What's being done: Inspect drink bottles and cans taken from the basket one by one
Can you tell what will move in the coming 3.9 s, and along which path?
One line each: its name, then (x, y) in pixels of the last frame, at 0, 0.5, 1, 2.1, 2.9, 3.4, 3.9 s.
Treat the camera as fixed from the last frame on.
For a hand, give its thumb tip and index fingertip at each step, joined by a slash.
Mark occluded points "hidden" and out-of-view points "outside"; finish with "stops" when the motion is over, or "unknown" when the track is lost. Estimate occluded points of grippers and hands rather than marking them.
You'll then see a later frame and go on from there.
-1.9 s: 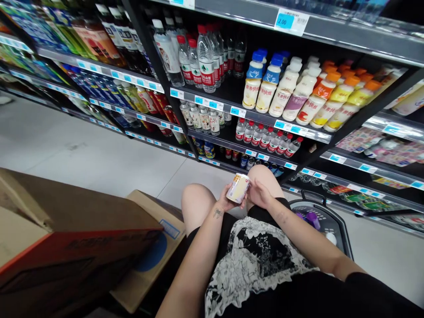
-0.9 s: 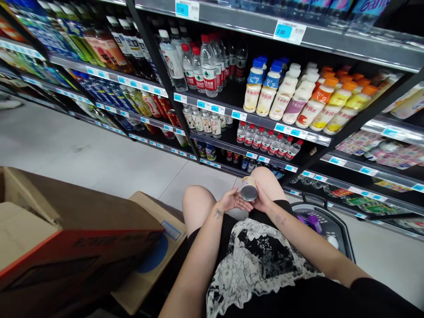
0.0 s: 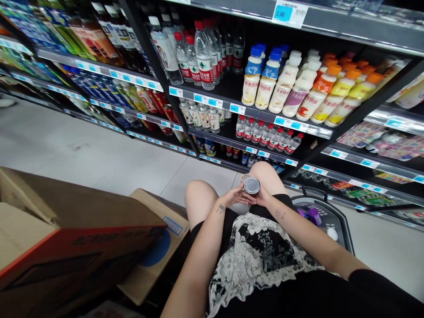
small yellow and white drink cup with white lid: (252, 185) (252, 186) (245, 182) (254, 182) (252, 182) (256, 182) (306, 170)
left hand: (243, 183)/(254, 202) (243, 183)/(255, 202) (236, 178)/(250, 188) (244, 188)/(248, 174) (245, 187)/(247, 175) (243, 189)/(244, 183) (240, 193)/(236, 198)
right hand: (253, 174)/(243, 183) (253, 174)/(244, 184) (251, 180)/(248, 184) (259, 177)/(247, 177) (257, 177)/(248, 177) (257, 180)/(258, 172) (314, 162)/(297, 161)

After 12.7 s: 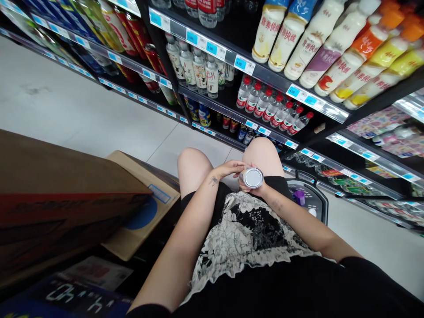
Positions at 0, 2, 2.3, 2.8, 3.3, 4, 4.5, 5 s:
small yellow and white drink cup with white lid: (252, 178) (248, 173) (256, 168) (247, 160) (247, 157) (322, 153) outside hidden
left hand: (246, 169)/(250, 170) (246, 162)/(249, 165) (242, 160)/(253, 170) (250, 168)/(249, 162) (247, 167)/(240, 153) (226, 153)/(223, 148) (221, 157)/(221, 159) (222, 162)/(220, 163)
right hand: (251, 162)/(240, 174) (260, 159)/(248, 169) (259, 158)/(263, 160) (253, 159)/(255, 156) (246, 160)/(250, 154) (329, 149)/(326, 153) outside unknown

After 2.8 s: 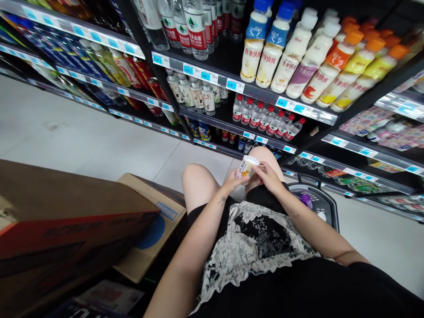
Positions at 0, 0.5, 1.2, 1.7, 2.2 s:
small yellow and white drink cup with white lid: (246, 170) (246, 166) (317, 155) outside hidden
left hand: (250, 177)/(249, 171) (247, 175)/(240, 163) (227, 165)/(224, 160) (222, 168)/(223, 171) (224, 174)/(222, 174)
right hand: (252, 168)/(254, 165) (245, 170)/(249, 164) (322, 151)/(322, 155) outside unknown

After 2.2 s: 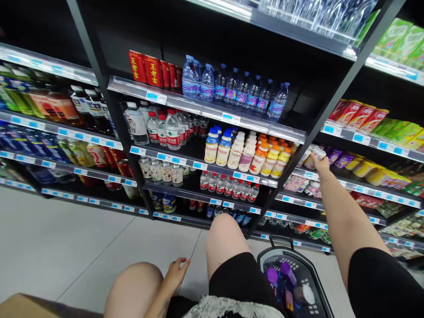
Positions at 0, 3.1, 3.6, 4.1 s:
small yellow and white drink cup with white lid: (305, 293) (305, 275) (304, 273) (284, 229)
left hand: (188, 259)/(186, 260) (219, 274)/(214, 273) unknown

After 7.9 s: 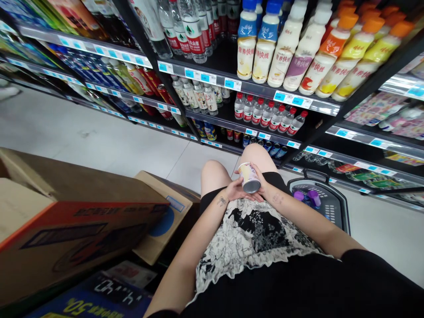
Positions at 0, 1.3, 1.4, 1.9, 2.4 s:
small yellow and white drink cup with white lid: (249, 178) (322, 146) (364, 139) outside outside
left hand: (244, 176)/(261, 195) (249, 168)/(247, 183) (248, 170)/(247, 183) (250, 177)/(247, 187) (250, 177)/(250, 182)
right hand: (249, 163)/(237, 172) (319, 149)/(317, 143) (358, 139)/(363, 132) outside outside

